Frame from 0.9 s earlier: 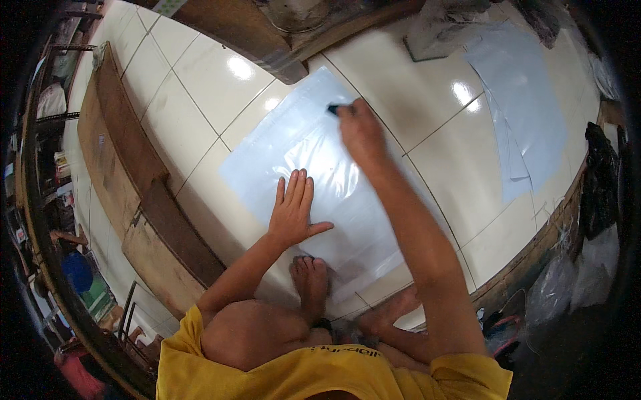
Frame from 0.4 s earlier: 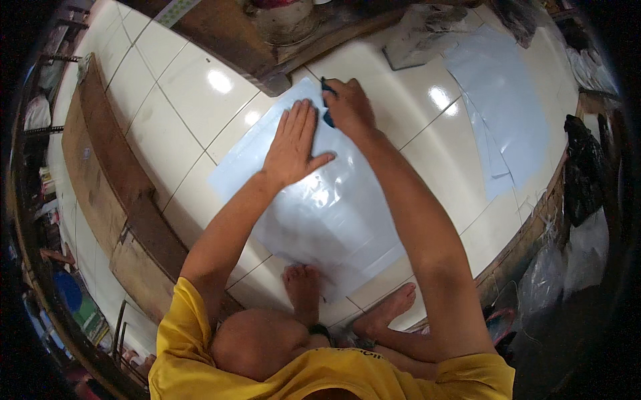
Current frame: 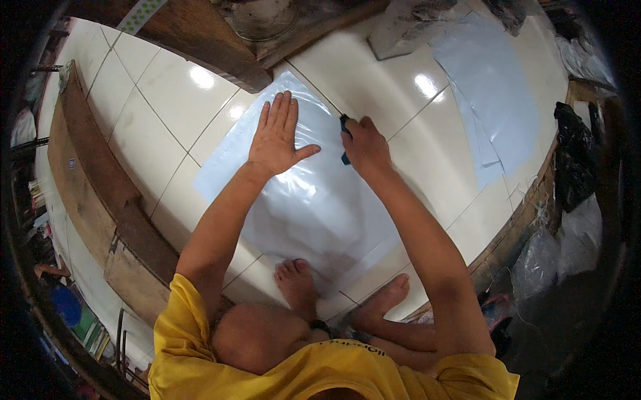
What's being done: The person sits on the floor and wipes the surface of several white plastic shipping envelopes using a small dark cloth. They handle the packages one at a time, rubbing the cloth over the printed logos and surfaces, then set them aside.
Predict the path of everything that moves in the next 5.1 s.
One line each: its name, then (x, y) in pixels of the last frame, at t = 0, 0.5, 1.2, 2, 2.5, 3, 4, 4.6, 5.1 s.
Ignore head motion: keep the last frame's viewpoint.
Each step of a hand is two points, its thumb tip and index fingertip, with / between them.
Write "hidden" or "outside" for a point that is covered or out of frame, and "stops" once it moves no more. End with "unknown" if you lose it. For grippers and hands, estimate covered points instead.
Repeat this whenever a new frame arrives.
small dark teal cloth: (347, 138) (450, 223) (388, 288) (378, 287) (399, 265) (401, 230) (387, 239) (435, 230) (419, 255)
plain white plastic envelope: (298, 185) (321, 194) (521, 243) (501, 116) (494, 97) stops
white envelope printed Youth Essentials: hidden hidden hidden hidden hidden hidden hidden outside (273, 220)
left hand: (319, 147)/(292, 99) (276, 126)/(254, 105) (537, 190)/(538, 170) (514, 49)/(520, 25) (401, 200)/(391, 165) outside outside (372, 278)/(356, 272) (339, 228)/(333, 221)
right hand: (344, 134)/(349, 129) (444, 219)/(446, 211) (387, 291)/(383, 278) (377, 288)/(374, 273) (403, 262)/(397, 255) (402, 223)/(391, 215) (390, 239)/(383, 235) (434, 224)/(427, 217) (420, 250)/(414, 244)

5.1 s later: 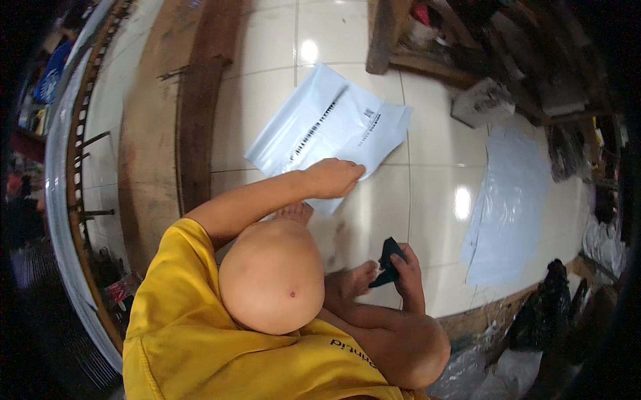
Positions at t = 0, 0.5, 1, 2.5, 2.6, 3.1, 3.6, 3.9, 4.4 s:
small dark teal cloth: (388, 262) (375, 254) (354, 226) (374, 180) (357, 177) (394, 156) (356, 157) (378, 135) (367, 149)
white envelope printed Youth Essentials: (329, 132) (342, 149) (339, 146) (321, 116) stops
left hand: (353, 186)/(352, 180) (335, 156)/(341, 139) (304, 119)/(308, 108) (328, 231)/(347, 203) (327, 232)/(346, 204) (327, 229)/(345, 202) (328, 216)/(344, 186) stops
right hand: (392, 257)/(389, 251) (377, 249)/(378, 234) (354, 221)/(361, 196) (371, 181)/(376, 168) (358, 183)/(361, 171) (390, 154)/(396, 145) (359, 158)/(357, 147) (377, 137)/(379, 129) (373, 146)/(369, 137)

